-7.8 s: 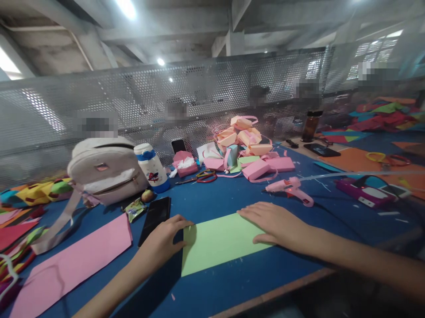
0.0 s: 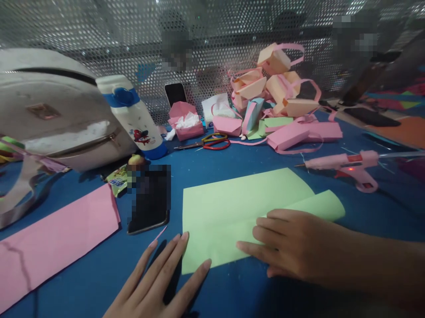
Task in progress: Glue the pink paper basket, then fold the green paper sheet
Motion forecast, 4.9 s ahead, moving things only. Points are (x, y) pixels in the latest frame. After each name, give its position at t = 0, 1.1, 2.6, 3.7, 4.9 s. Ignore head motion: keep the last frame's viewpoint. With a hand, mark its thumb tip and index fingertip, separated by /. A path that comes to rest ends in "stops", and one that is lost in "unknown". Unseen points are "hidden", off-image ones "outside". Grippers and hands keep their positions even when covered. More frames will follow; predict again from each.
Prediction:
green paper sheet: (246, 215) (249, 212) (264, 215) (241, 262) (247, 266)
left hand: (190, 304)/(209, 267) outside/(213, 278) (261, 281)/(272, 249) (226, 202)/(233, 187) (193, 301)/(214, 265)
right hand: (261, 269)/(239, 246) (239, 308)/(216, 270) (360, 245)/(340, 236) (284, 203)/(282, 199) (266, 258)/(247, 234)

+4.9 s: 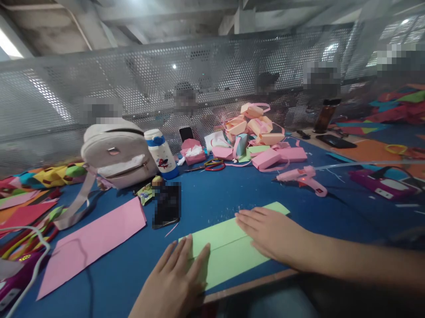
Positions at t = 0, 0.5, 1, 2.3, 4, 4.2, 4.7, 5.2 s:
green paper sheet: (232, 247) (234, 246) (238, 247) (231, 219) (233, 245) (228, 243) (231, 230) (231, 225)
left hand: (196, 273)/(210, 245) (211, 306)/(207, 252) (198, 300)/(197, 253) (216, 204)/(220, 202) (204, 232)/(225, 206) (207, 232)/(227, 207) (222, 236)/(237, 218) (218, 268)/(233, 230)
right hand: (245, 241)/(233, 226) (259, 261)/(241, 221) (287, 248)/(271, 208) (270, 262)/(244, 238) unknown

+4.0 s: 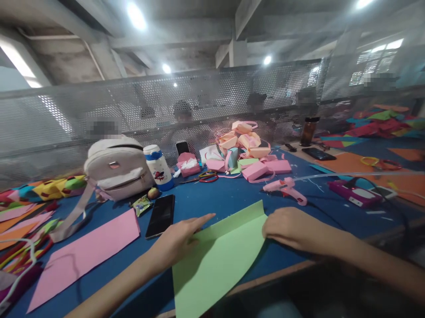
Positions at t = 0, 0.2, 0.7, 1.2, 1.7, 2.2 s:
green paper sheet: (220, 252) (215, 250) (218, 237) (219, 233) (220, 229) (221, 226)
left hand: (194, 240)/(214, 215) (197, 240)/(216, 215) (207, 241)/(222, 224) (205, 275)/(221, 238) (205, 251)/(221, 228) (205, 247)/(219, 231)

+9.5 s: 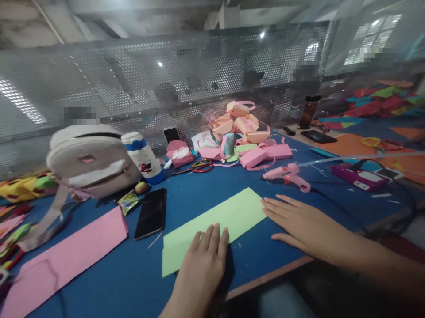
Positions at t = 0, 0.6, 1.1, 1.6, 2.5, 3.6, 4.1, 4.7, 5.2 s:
green paper sheet: (216, 227) (242, 248) (222, 255) (224, 254) (199, 253) (213, 246) (230, 241) (244, 228) (239, 240)
left hand: (215, 248)/(227, 231) (226, 249)/(234, 247) (215, 218)/(224, 231) (217, 235)/(209, 246) (206, 224)/(187, 237) (176, 240)/(172, 255) (171, 226)/(169, 238) (171, 226)/(174, 231) (178, 249)/(198, 240)
right hand: (269, 236)/(258, 213) (247, 211)/(230, 191) (225, 189)/(226, 188) (236, 190)/(237, 191) (242, 193)/(244, 196) (227, 202)/(229, 206) (240, 206)/(248, 213) (247, 206)/(252, 209) (251, 225)/(237, 207)

